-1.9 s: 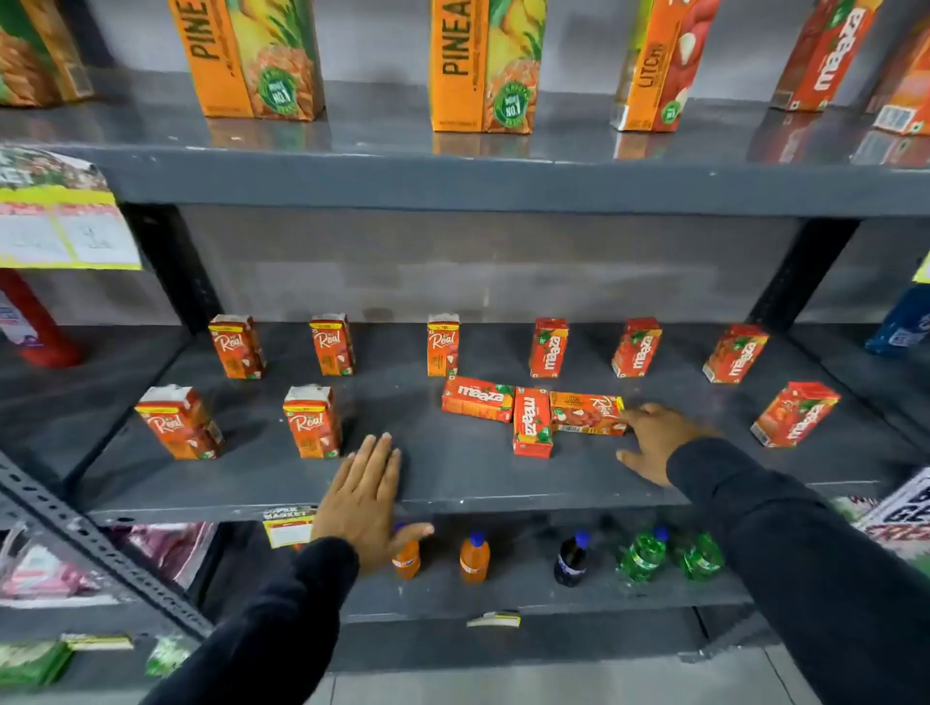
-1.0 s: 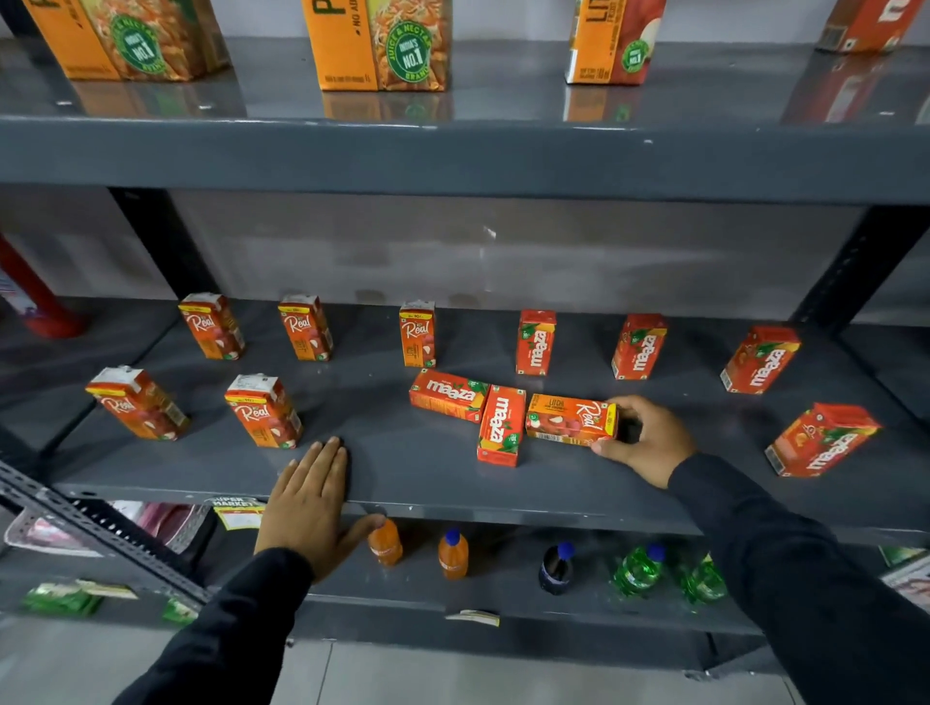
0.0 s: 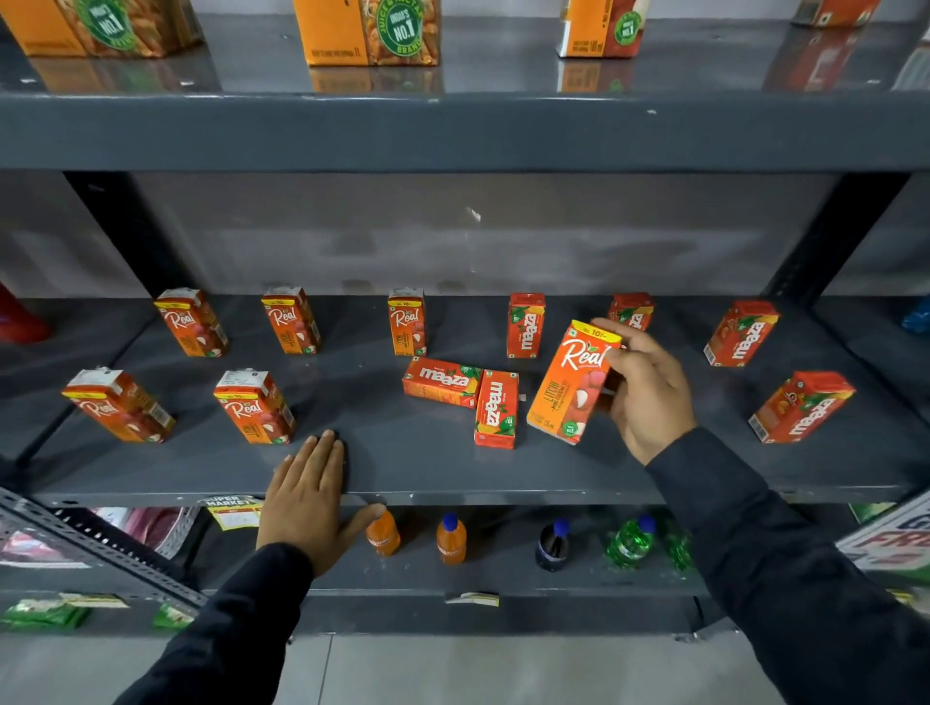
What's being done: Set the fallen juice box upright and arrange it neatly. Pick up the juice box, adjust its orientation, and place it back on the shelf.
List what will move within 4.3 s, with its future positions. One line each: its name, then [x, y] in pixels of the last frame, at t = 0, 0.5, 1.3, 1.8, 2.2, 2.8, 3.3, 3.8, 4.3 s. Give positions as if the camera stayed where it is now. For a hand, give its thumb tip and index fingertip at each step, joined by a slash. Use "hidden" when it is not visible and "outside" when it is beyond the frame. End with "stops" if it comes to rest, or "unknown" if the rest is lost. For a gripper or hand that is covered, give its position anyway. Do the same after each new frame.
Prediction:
orange Real juice box: [574, 382] [449, 390] [391, 403] stops
red Maaza juice box: [442, 382] [442, 382] [442, 382] [445, 380] [444, 372] [524, 360] [581, 395] [662, 394] [667, 402]
left hand: [381, 504]/[335, 445] [356, 526]/[311, 467] [355, 545]/[316, 467] [353, 538]/[313, 459] stops
right hand: [604, 352]/[585, 327] [474, 367]/[460, 338] [403, 404]/[374, 372] [461, 404]/[473, 375] [454, 394]/[466, 359] [558, 349]/[560, 319] [599, 359]/[593, 341] [682, 382]/[687, 350] [661, 433]/[664, 402]

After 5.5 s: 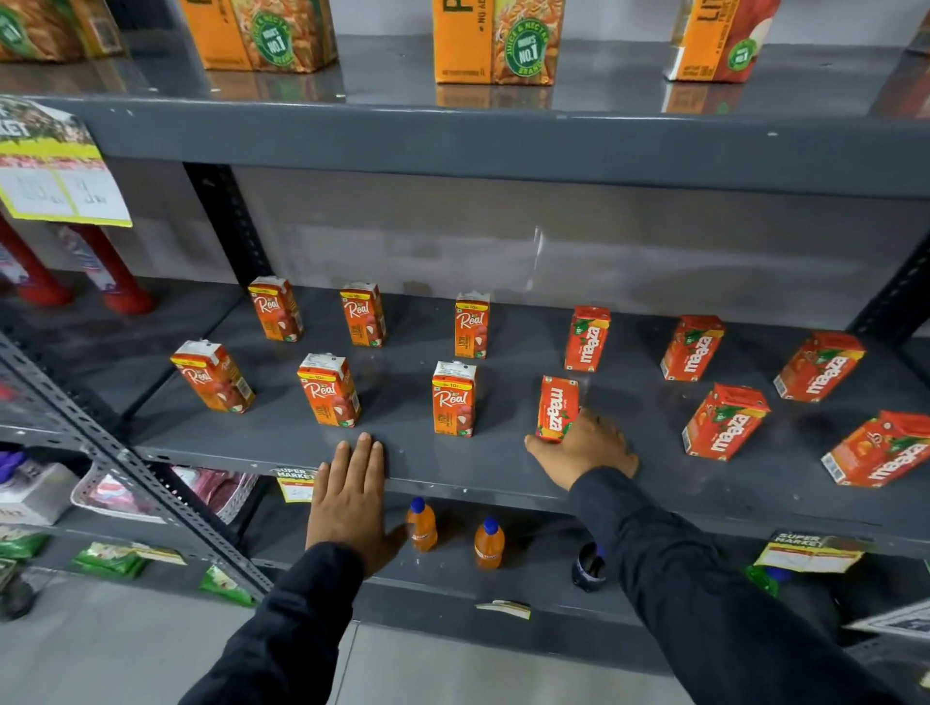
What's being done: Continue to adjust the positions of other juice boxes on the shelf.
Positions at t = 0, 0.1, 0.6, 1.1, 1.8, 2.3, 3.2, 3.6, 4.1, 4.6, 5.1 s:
red Maaza juice box: [558, 407] [561, 404] [590, 381] [592, 382] [603, 396] [606, 404] [593, 407] stops
right hand: [526, 439]/[571, 430] [541, 427]/[566, 434] [573, 422]/[593, 377] [562, 421]/[612, 367] [611, 397]/[629, 359] [615, 408]/[616, 367] [670, 454]/[741, 438] [684, 453]/[733, 449] [568, 461]/[628, 428] [558, 427]/[610, 419] [435, 442]/[493, 407]

